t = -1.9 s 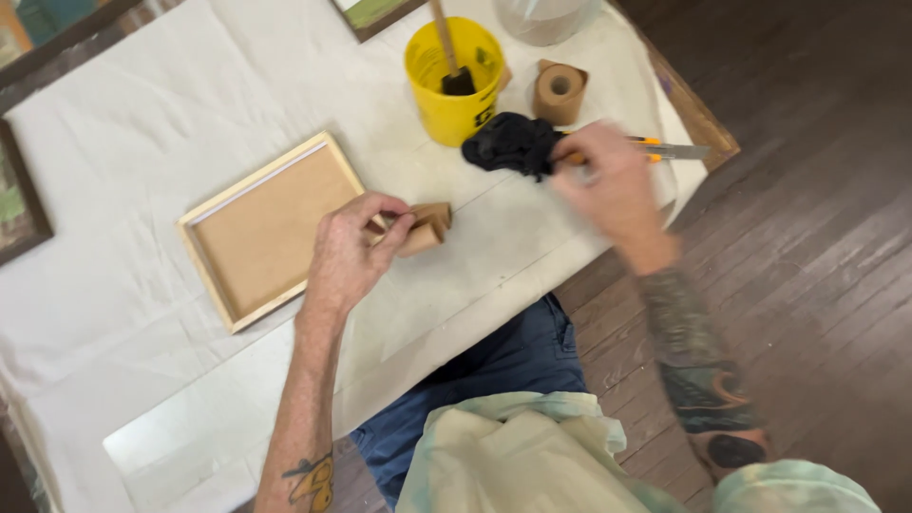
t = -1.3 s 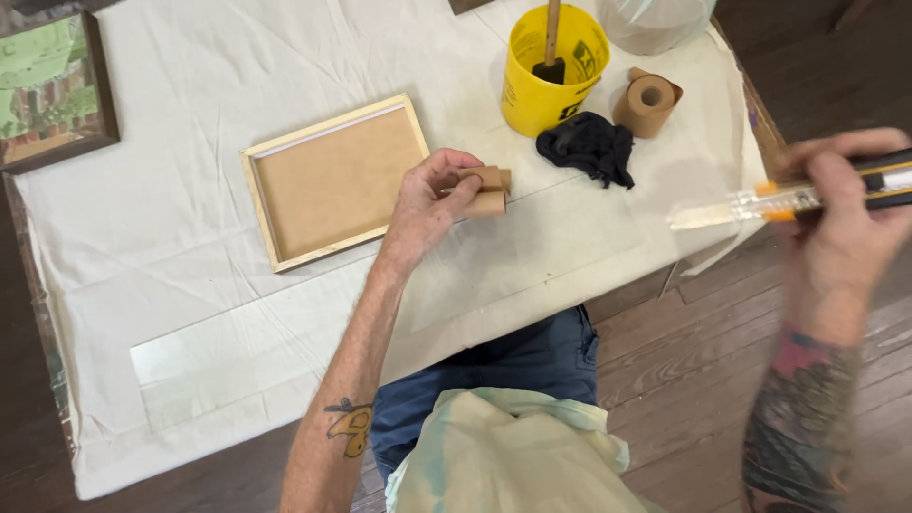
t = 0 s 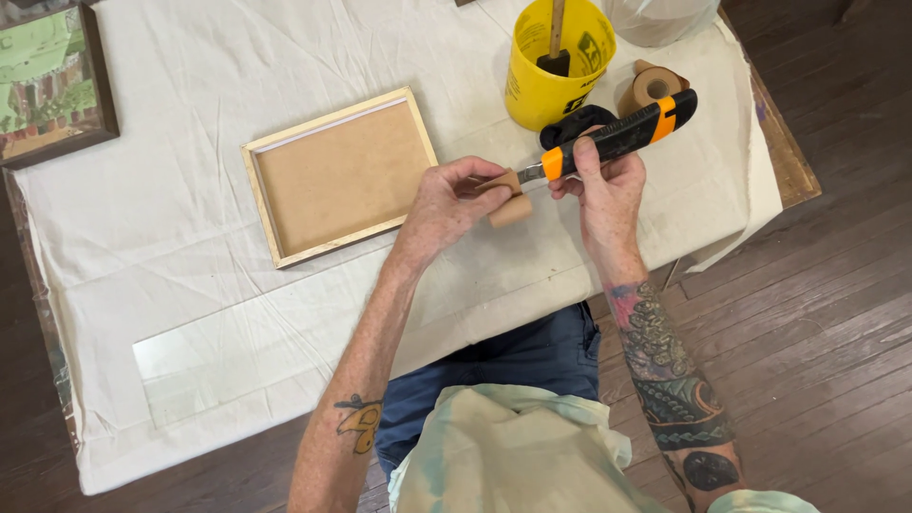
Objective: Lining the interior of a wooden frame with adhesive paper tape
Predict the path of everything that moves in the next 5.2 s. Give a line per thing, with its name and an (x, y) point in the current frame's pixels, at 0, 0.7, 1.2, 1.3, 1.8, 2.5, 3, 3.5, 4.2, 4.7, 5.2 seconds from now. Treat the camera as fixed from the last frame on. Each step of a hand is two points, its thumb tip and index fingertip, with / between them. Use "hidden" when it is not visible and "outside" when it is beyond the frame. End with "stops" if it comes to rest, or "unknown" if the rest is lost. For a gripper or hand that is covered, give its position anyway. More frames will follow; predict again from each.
orange and black utility knife: (613, 140) (611, 144) (623, 151) (623, 149) (624, 151) (820, 154) (705, 161) stops
long brown paper tape strip: (506, 204) (511, 202) (513, 201) (513, 204) (511, 207) (500, 204) (488, 193) (481, 200) (424, 223) (408, 221) (462, 242)
small curl of brown paper tape: hidden hidden hidden hidden hidden hidden (505, 174) (508, 175) (498, 185) (475, 132) (479, 135)
left hand: (509, 195)/(509, 175) (517, 195)/(518, 181) (518, 195)/(519, 182) (518, 195)/(520, 183) (519, 199)/(522, 187) (504, 190)/(522, 178) (484, 185)/(501, 160) (486, 198)/(498, 161) (418, 205)/(420, 187) (395, 202)/(392, 192) (449, 212)/(449, 202)
right hand: (582, 137)/(581, 145) (589, 137)/(583, 145) (599, 144)/(593, 147) (597, 144)/(593, 145) (597, 144)/(595, 145) (818, 128)/(817, 113) (697, 186)/(702, 141) (501, 188)/(491, 143) (522, 188)/(506, 170) (448, 176)/(442, 152) (470, 239)/(470, 209)

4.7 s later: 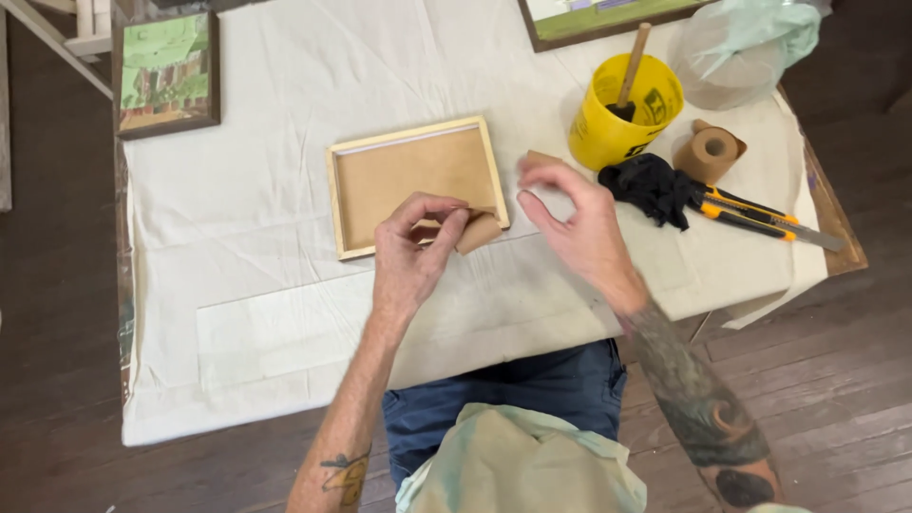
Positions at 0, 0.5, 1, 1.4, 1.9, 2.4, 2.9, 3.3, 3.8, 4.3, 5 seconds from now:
orange and black utility knife: (760, 218) (760, 218) (760, 218) (771, 206) (754, 189) stops
long brown paper tape strip: (476, 231) (521, 258) (857, 335) (855, 311) (875, 296) (838, 289) (840, 290) (846, 291) (838, 293) (821, 279) (809, 239)
left hand: (468, 212)/(466, 203) (515, 228)/(516, 219) (903, 301)/(889, 297) (746, 220)/(763, 216) (871, 281)/(879, 262) (836, 263)/(834, 260) (846, 262)/(849, 257) (841, 264)/(851, 264) (847, 267)/(858, 268) (810, 265)/(841, 250) (815, 212)/(803, 197)
right hand: (517, 196)/(516, 174) (528, 256)/(530, 229) (844, 317)/(858, 319) (849, 311)/(867, 295) (849, 291)/(877, 267) (838, 300)/(853, 284) (828, 312)/(843, 301) (843, 309)/(855, 305) (821, 315)/(836, 315) (795, 320)/(814, 315) (792, 286)/(815, 287)

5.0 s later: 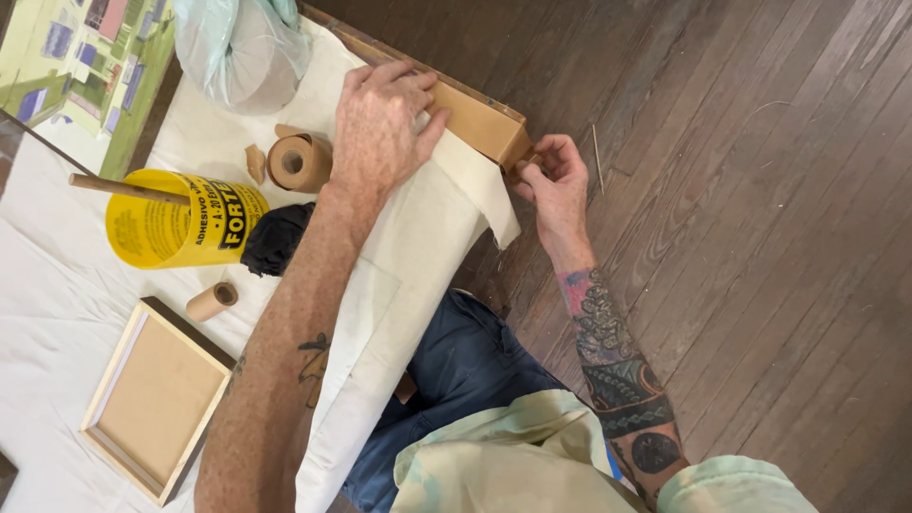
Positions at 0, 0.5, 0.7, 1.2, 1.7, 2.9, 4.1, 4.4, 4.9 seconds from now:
long brown paper tape strip: (482, 125) (470, 116) (465, 110) (463, 105) (453, 110) (460, 125) (372, 348) (294, 407) (303, 411)
left hand: (448, 111)/(433, 102) (432, 97)/(404, 84) (433, 92)/(377, 77) (392, 70)/(394, 67) (369, 60)/(377, 41) (404, 85)/(411, 74) (279, 416)/(275, 405) (226, 510)/(221, 506) outside
right hand: (522, 166)/(536, 152) (518, 156)/(524, 144) (517, 153)/(523, 139) (519, 154)/(524, 142) (514, 154)/(519, 137) (530, 172)/(539, 172) (408, 340)/(410, 318) (278, 397)/(266, 396) (225, 330)/(205, 329)

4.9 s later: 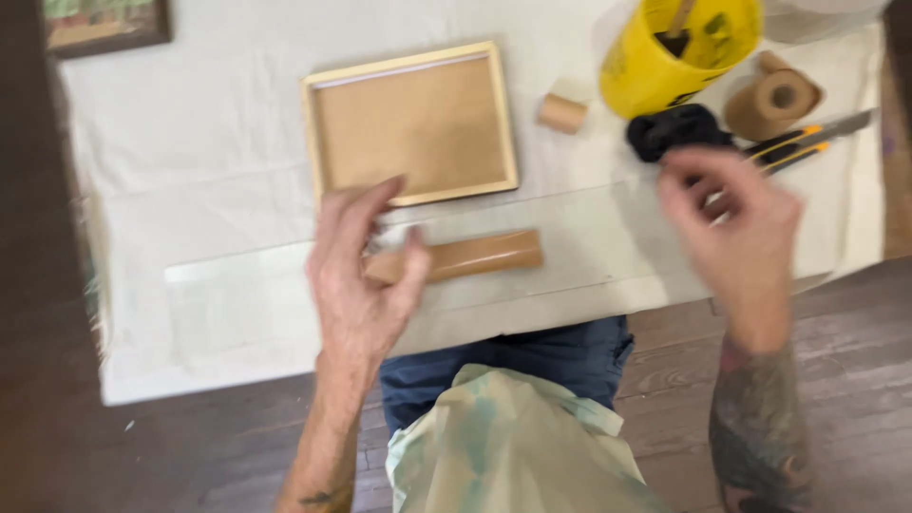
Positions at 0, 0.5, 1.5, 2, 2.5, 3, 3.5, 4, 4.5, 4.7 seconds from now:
long brown paper tape strip: (459, 258) (459, 258) (459, 258) (459, 258) (461, 257) (431, 259) (445, 258) (427, 262) (417, 261) (429, 259)
black foam brush with wooden handle: (680, 20) (684, 1) outside (611, 183) (438, 257) (478, 252) (601, 246) (435, 265) (586, 236) (420, 253)
yellow plastic tub: (675, 50) (671, 46) (671, 28) (626, 45) stops
left hand: (416, 232)/(404, 175) (678, 113)/outside (674, 101)/outside (402, 203)/(404, 197) (373, 283)/(373, 275) (372, 284)/(368, 276) (368, 282)/(366, 277) (359, 280)/(356, 276) (360, 282)/(357, 274) (369, 282)/(365, 273)
right hand: (672, 180)/(666, 163) outside/(694, 17) outside (597, 178)/(595, 172) (416, 261)/(416, 249) (457, 258)/(460, 249) (581, 247)/(583, 242) (419, 281)/(418, 266) (545, 238)/(545, 230) (403, 261)/(406, 262)

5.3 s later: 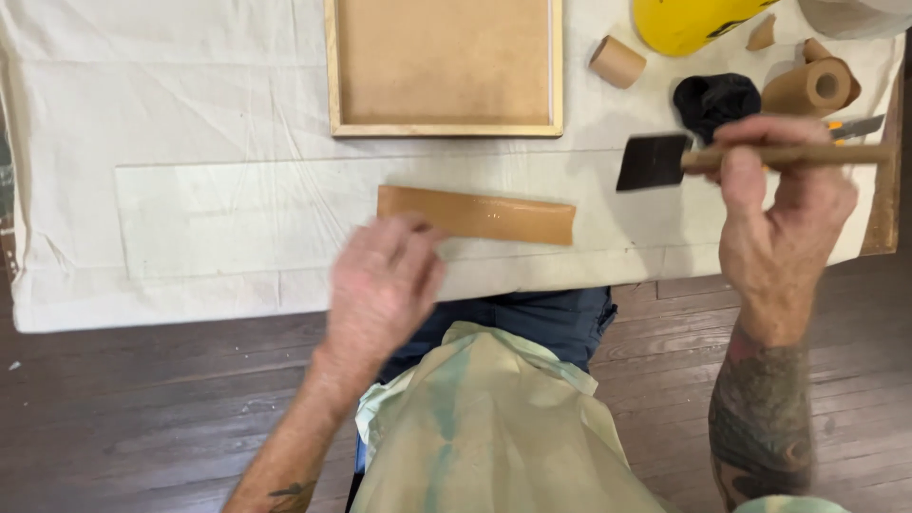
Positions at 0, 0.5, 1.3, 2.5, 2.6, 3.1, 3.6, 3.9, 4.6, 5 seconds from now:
long brown paper tape strip: (476, 215) (467, 220) (466, 222) (483, 228) (482, 227) (458, 237) (409, 203) (447, 225) (456, 154) (464, 94)
small curl of brown paper tape: (617, 61) (617, 61) (617, 61) (617, 61) (617, 61) outside outside stops
black foam brush with wooden handle: (741, 158) (380, 218) (309, 207) hidden hidden outside stops
left hand: (435, 253)/(438, 233) (560, 279)/(512, 225) (560, 277)/(500, 220) (492, 246)/(508, 230) (487, 250)/(504, 230) (453, 251)/(478, 235) (405, 234)/(421, 198) (425, 252)/(399, 205) (349, 209)/(308, 149) (376, 135)/(342, 67)
right hand: (733, 138)/(726, 134) (395, 222)/(418, 196) (329, 202)/(350, 187) unknown

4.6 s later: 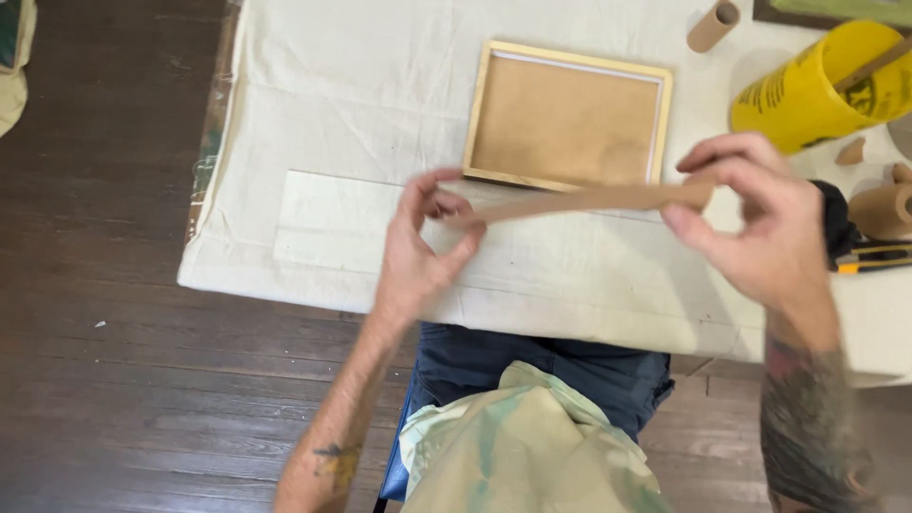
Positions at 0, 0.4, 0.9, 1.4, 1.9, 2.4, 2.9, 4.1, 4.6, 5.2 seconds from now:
long brown paper tape strip: (577, 201) (581, 156) (586, 168) (574, 174) stops
left hand: (478, 229)/(460, 176) (501, 176)/(488, 120) (503, 169)/(502, 122) (496, 177)/(502, 130) stops
right hand: (667, 208)/(681, 197) (651, 174)/(660, 168) (655, 184)/(684, 192) (644, 189)/(650, 187) (644, 190)/(683, 195) (640, 193)/(677, 198) (640, 194)/(670, 196) (661, 192)/(688, 168) (671, 188)/(694, 172) (659, 200)/(683, 172)

